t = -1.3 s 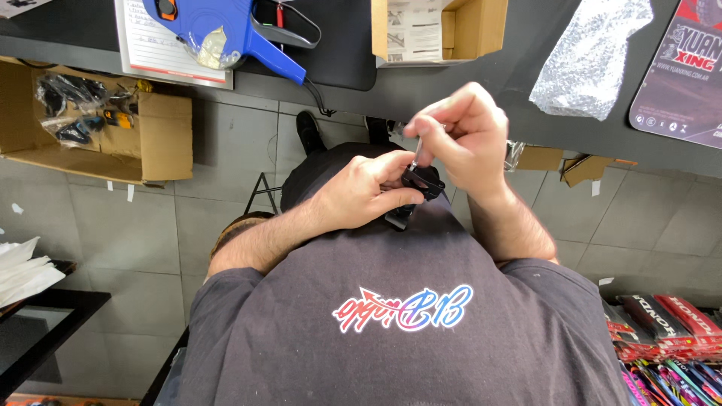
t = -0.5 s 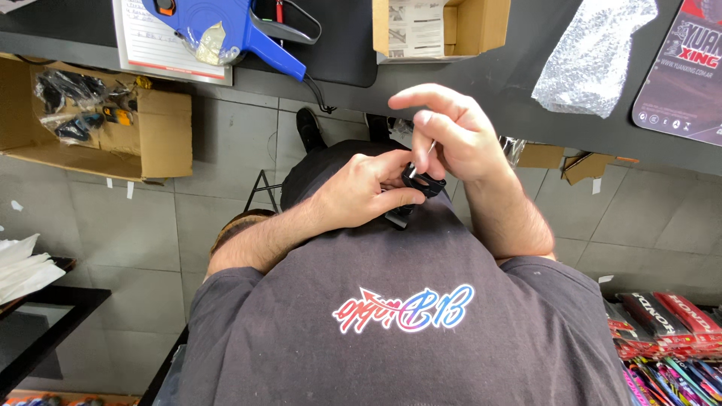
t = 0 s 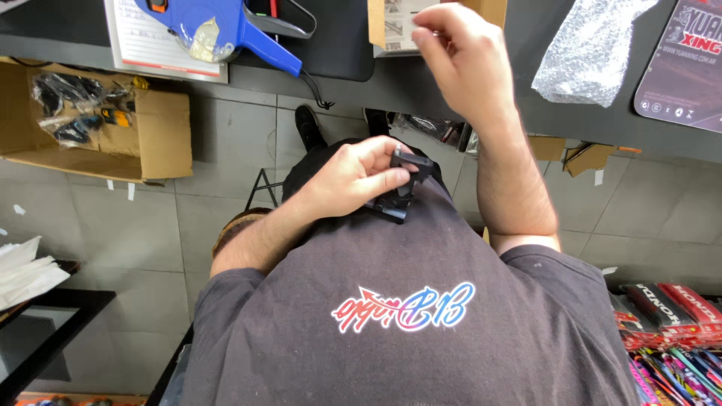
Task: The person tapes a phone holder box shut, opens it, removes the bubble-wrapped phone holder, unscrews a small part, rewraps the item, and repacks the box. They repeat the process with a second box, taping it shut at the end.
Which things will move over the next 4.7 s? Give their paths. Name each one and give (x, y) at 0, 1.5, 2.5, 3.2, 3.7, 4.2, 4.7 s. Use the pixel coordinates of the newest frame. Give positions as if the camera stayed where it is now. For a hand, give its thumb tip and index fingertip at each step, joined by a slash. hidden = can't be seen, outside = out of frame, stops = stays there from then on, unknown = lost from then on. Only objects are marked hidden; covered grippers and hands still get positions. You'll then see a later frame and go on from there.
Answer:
black phone holder mount: (403, 185) (379, 170) (350, 93) (388, 87) (406, 79) (386, 74) (404, 72)
bubble wrap bag: (589, 51) (544, 53) outside outside outside outside (367, 1)
left hand: (405, 176)/(412, 161) (385, 152)/(399, 132) (292, 85)/(307, 48) (322, 88)/(314, 46) (357, 93)/(371, 67) (339, 90)/(341, 91) (365, 101)/(356, 99)
right hand: (420, 31)/(419, 25) (551, 50)/(555, 49) (351, 131)/(365, 68) (369, 115)/(403, 39) (446, 46)/(381, 63) (360, 96)/(398, 54) (415, 41)/(431, 32)

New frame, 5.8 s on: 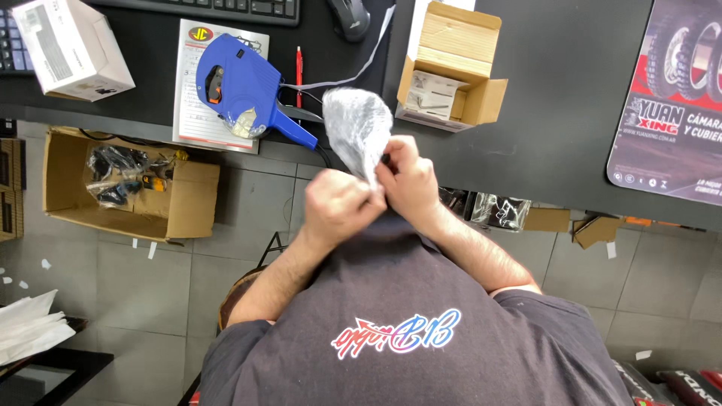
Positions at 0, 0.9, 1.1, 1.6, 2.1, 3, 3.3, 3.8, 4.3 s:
bubble wrap bag: (358, 130) (360, 142) (354, 153) (344, 170) (354, 158) (338, 158) (367, 178) (373, 171) (463, 83)
left hand: (376, 186)/(366, 199) (353, 172)/(340, 180) (348, 169)/(338, 179) (354, 183)/(338, 192) (348, 166)/(343, 162) (313, 148)/(313, 154) (360, 203)/(361, 136) (376, 168)/(367, 162) (454, 134)/(453, 72)
right hand: (379, 163)/(389, 148) (363, 175)/(364, 129) (362, 177)/(365, 127) (366, 168)/(361, 153) (371, 161)/(375, 150) (352, 194)/(353, 175) (384, 166)/(380, 169) (360, 230)/(370, 149) (480, 92)/(492, 58)

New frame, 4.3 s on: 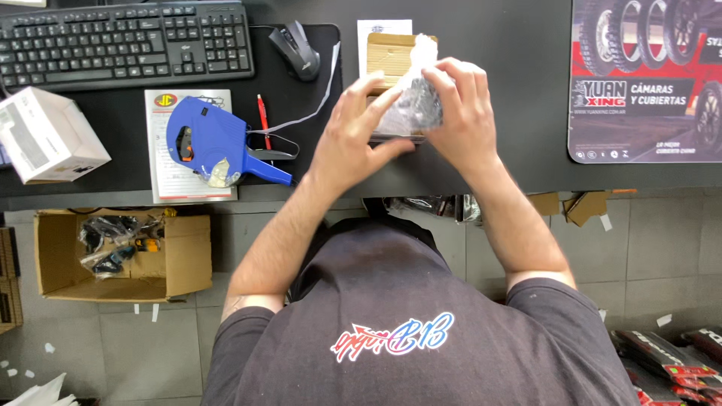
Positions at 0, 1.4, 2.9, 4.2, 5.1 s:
bubble wrap bag: (411, 97) (402, 108) (398, 133) (388, 127) (395, 136)
small white phone holder box: (397, 92) (395, 99) (392, 106) (387, 118) (395, 132)
left hand: (413, 144)/(398, 90) (397, 123)/(391, 120) (384, 112)/(373, 129) (388, 128)/(358, 99) (381, 158)/(376, 127)
right hand: (429, 102)/(430, 72) (401, 130)/(423, 91) (415, 133)/(406, 121) (393, 125)/(416, 88) (424, 132)/(424, 96)

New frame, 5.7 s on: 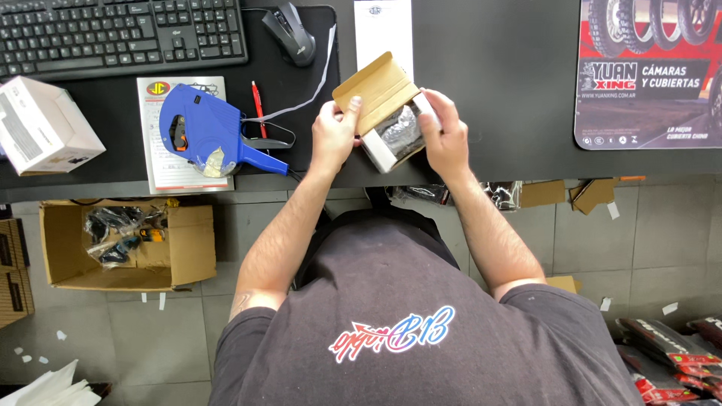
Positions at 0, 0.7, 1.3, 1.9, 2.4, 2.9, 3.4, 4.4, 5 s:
small white phone holder box: (390, 122) (403, 114) (401, 113) (389, 122) (396, 115) (394, 113) (398, 114) stops
left hand: (357, 99)/(349, 107) (356, 139)/(352, 113) (399, 163)/(371, 120) (391, 166)/(370, 125) (407, 180)/(356, 114) (397, 139)/(391, 121) (398, 140)/(388, 125) (399, 141)/(371, 90) (400, 145)/(368, 97)
right hand: (420, 115)/(425, 95) (425, 110)/(426, 113) (426, 121)/(421, 107) (427, 126)/(430, 101) (431, 117)/(442, 117) (423, 132)/(430, 107) (406, 157)/(407, 106) (395, 158)/(411, 128) (438, 109)/(434, 92)

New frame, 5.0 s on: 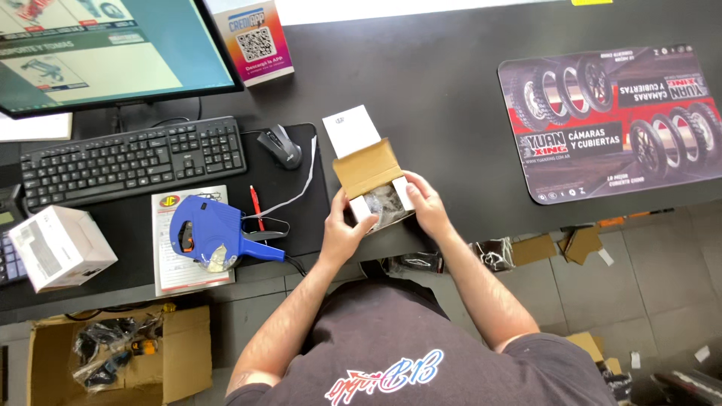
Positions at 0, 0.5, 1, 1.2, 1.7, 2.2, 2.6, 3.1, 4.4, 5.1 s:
small white phone holder box: (377, 194) (388, 206) (382, 207) (382, 204) (390, 206) (390, 206) (390, 206) (390, 206) (390, 206) hidden
larger white phone holder box: (62, 248) (62, 248) (62, 248) (62, 248) (51, 241) (295, 247) (327, 272) (325, 263) (288, 245) (355, 211)
bubble-wrapped phone holder: hidden hidden hidden hidden hidden hidden hidden hidden (291, 265) (355, 222)
left hand: (379, 219)/(347, 184) (384, 234)/(371, 210) (373, 228)/(374, 208) (374, 242)/(352, 206) (79, 234)/outside (296, 304)/(230, 267) (317, 305)/(293, 258) (316, 280)/(288, 241) (283, 271)/(241, 248) (318, 231)/(308, 200)
right hand: (407, 186)/(401, 173) (432, 189)/(400, 177) (405, 199)/(399, 172) (404, 196)/(409, 166) (381, 227)/(374, 239) (326, 284)/(325, 238) (347, 257)/(322, 259) (335, 257)/(326, 242) (320, 265)/(331, 207) (380, 214)/(387, 183)

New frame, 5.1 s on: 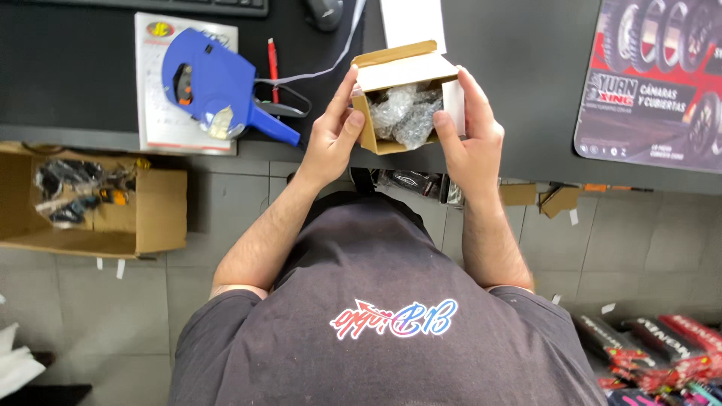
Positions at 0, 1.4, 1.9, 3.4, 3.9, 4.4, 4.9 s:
larger white phone holder box: (406, 101) (429, 95) (453, 72) stops
bubble-wrapped phone holder: (405, 115) (430, 108) (477, 82) (519, 105) (493, 124) (493, 131) (498, 122)
left hand: (359, 114)/(351, 71) (423, 151)/(382, 59) (413, 157)/(379, 62) (428, 141)/(426, 117) (463, 159)/(464, 104) (501, 165)/(481, 86) (468, 127)/(473, 99)
right hand: (439, 113)/(462, 74) (461, 108)/(457, 98) (536, 77)/(517, 57) (534, 145)/(530, 132) (544, 149)/(538, 134) (543, 82)/(528, 62) (542, 81)/(523, 61)

